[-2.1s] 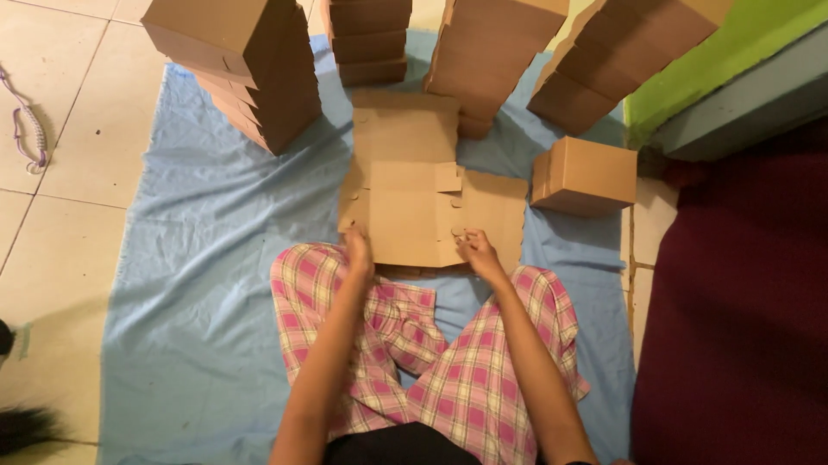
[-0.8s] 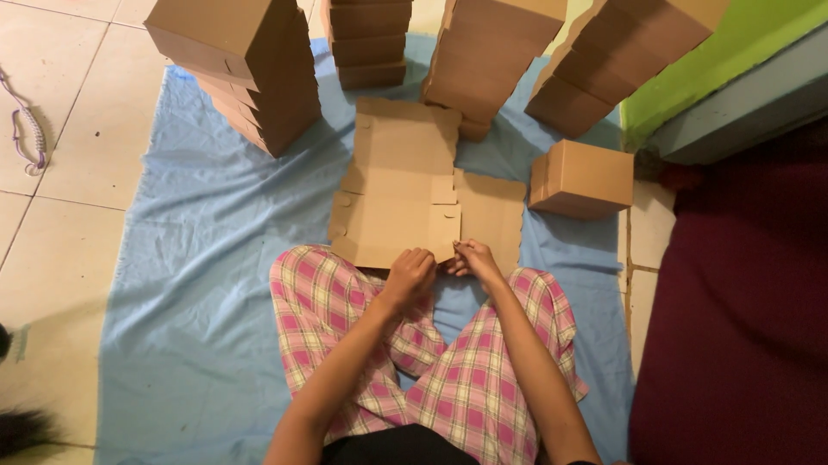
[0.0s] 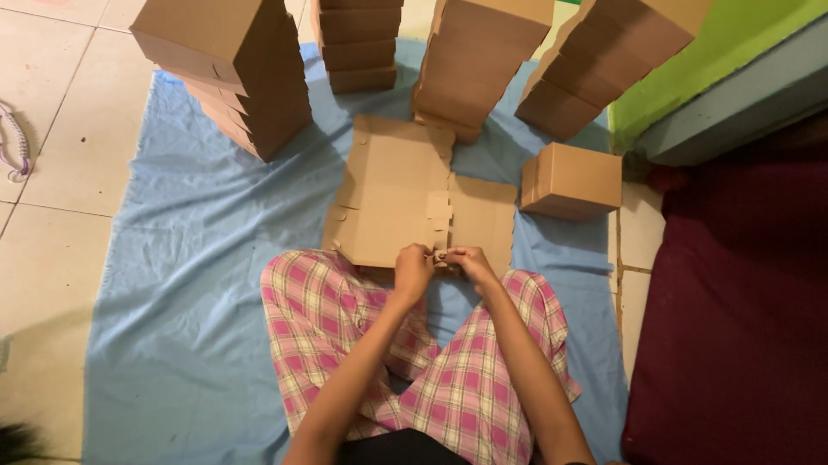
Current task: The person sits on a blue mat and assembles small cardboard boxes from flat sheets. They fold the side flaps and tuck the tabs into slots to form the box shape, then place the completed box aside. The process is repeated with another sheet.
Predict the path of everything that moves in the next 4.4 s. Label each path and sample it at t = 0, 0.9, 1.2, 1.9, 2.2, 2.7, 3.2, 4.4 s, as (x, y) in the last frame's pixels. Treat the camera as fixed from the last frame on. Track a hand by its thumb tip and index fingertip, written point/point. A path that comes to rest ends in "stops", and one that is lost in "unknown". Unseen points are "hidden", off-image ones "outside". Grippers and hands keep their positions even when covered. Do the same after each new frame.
brown cardboard box blank: (395, 200) (398, 201) (398, 201) (398, 200) (401, 201) (406, 203) (400, 199) (440, 203)
left hand: (429, 259)/(430, 257) (430, 257)/(431, 253) (431, 258)/(433, 254) (435, 256)/(435, 249) (436, 257)/(433, 250) (438, 250)/(441, 249) (415, 233)/(417, 224) (402, 257)/(396, 247)
right hand: (445, 258)/(444, 252) (447, 257)/(445, 255) (445, 256)/(445, 258) (450, 254)/(451, 253) (449, 254)/(450, 252) (447, 255)/(449, 253) (438, 252)/(445, 255) (427, 254)/(427, 256)

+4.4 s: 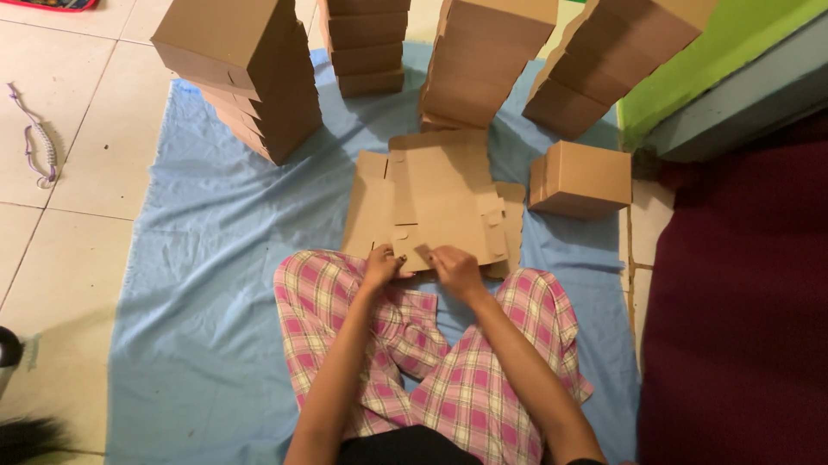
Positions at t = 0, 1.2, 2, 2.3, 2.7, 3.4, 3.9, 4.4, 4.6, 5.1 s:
left hand: (404, 261)/(399, 250) (418, 265)/(418, 263) (412, 259)/(411, 257) (411, 259)/(411, 256) (412, 259)/(411, 257) (417, 262)/(416, 259) (421, 265)/(416, 260) (420, 265)/(407, 240) (414, 265)/(410, 239) (410, 244)/(404, 221)
right hand: (429, 258)/(429, 259) (429, 254)/(431, 263) (431, 253)/(427, 251) (430, 253)/(426, 250) (429, 253)/(424, 249) (427, 254)/(421, 250) (427, 255)/(424, 246) (474, 237)/(495, 221) (471, 242)/(504, 237) (457, 245)/(472, 215)

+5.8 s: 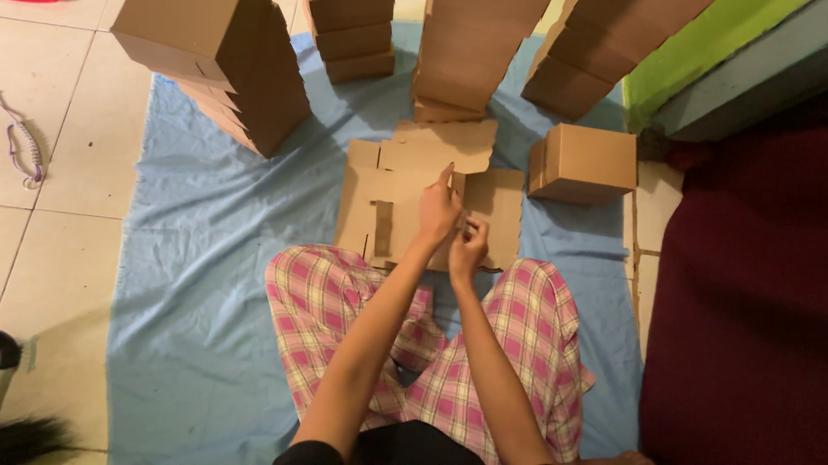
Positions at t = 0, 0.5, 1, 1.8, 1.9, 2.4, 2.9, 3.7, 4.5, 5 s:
brown cardboard box blank: (424, 191) (431, 201) (428, 203) (425, 209) (426, 205) (426, 207) (425, 208) (428, 220) (461, 230) (460, 225)
left hand: (453, 196)/(453, 168) (455, 223)/(456, 219) (452, 239)/(454, 236) (453, 242)/(453, 236) (453, 243)/(452, 236) (453, 244)/(455, 227) (438, 239)/(445, 228) (398, 240)/(373, 214) (407, 261)/(398, 214) (408, 246)/(395, 222)
right hand: (459, 230)/(467, 216) (462, 234)/(468, 228) (470, 233)/(468, 232) (468, 230)/(470, 227) (471, 229)/(473, 228) (465, 230)/(469, 229) (451, 225)/(461, 226) (445, 229)/(454, 215) (430, 230)/(443, 223) (432, 226)/(431, 221)

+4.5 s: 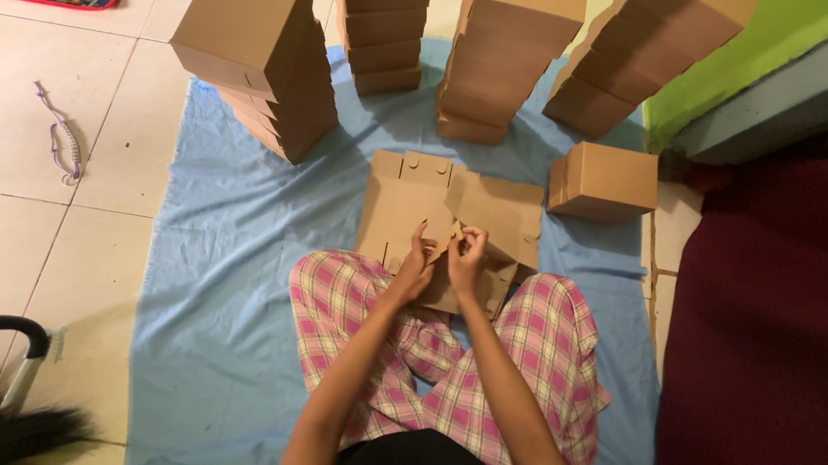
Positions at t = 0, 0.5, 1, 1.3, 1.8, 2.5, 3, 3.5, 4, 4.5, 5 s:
brown cardboard box blank: (484, 239) (483, 234) (461, 232) (463, 227) (467, 229) (462, 230) (461, 232) (460, 233) (455, 231) (465, 231) (453, 229)
left hand: (430, 267)/(423, 222) (431, 253)/(419, 229) (413, 234)/(408, 238) (417, 241)/(415, 244) (417, 245)/(419, 244) (420, 243)/(419, 244) (419, 243)/(416, 243) (432, 244)/(416, 237) (414, 245)/(408, 219) (426, 234)/(407, 193) (496, 227)/(491, 224)
right hand: (454, 238)/(466, 232) (457, 234)/(456, 229) (429, 247)/(428, 246) (437, 247)/(437, 243) (445, 244)/(445, 239) (434, 247)/(440, 238) (437, 246)/(437, 238) (436, 256)/(437, 244) (503, 233)/(518, 216) (516, 225)/(518, 220) (501, 229)/(504, 216)

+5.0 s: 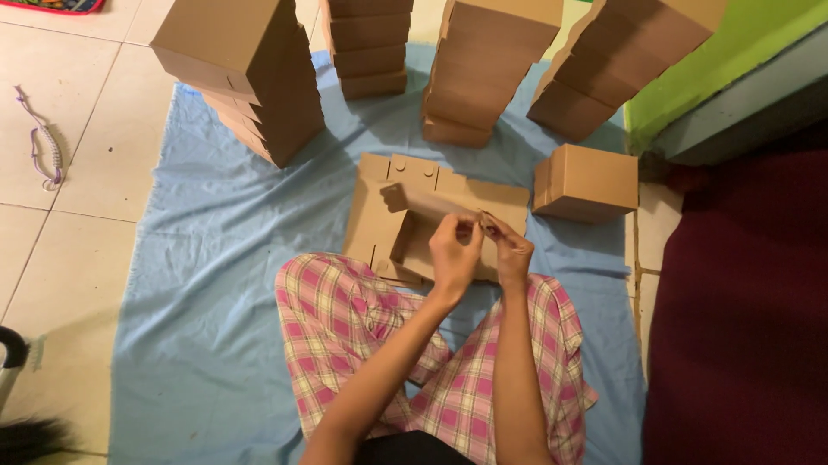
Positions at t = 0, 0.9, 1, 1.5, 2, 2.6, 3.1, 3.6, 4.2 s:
left hand: (482, 227)/(477, 224) (485, 236)/(486, 231) (485, 236)/(485, 230) (484, 235)/(483, 229) (481, 235)/(483, 233) (487, 237)/(488, 235) stops
right hand: (487, 230)/(490, 217) (502, 231)/(499, 226) (502, 231)/(498, 226) (496, 232)/(493, 227) (495, 234)/(494, 234) (501, 236)/(502, 237) stops

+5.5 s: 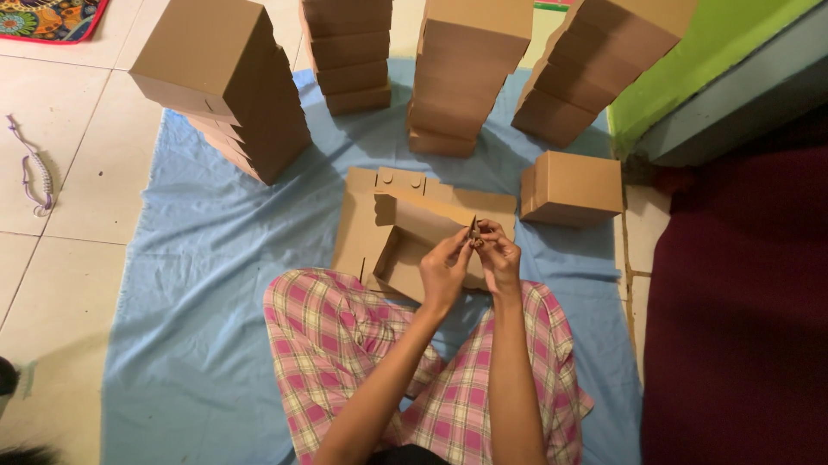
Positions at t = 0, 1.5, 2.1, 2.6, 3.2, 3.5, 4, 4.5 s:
brown cardboard box blank: (426, 242) (433, 254) (446, 254) (453, 253) stops
left hand: (474, 246)/(468, 228) (392, 235)/(389, 221) (403, 250)/(380, 229) (410, 244)/(397, 227) (413, 248)/(406, 229) (414, 247)/(407, 229) (417, 245)/(410, 238) (419, 245)/(411, 239)
right hand: (478, 241)/(478, 237) (465, 246)/(473, 242) (427, 252)/(430, 254) (444, 256)/(446, 255) (436, 251)/(436, 248) stops

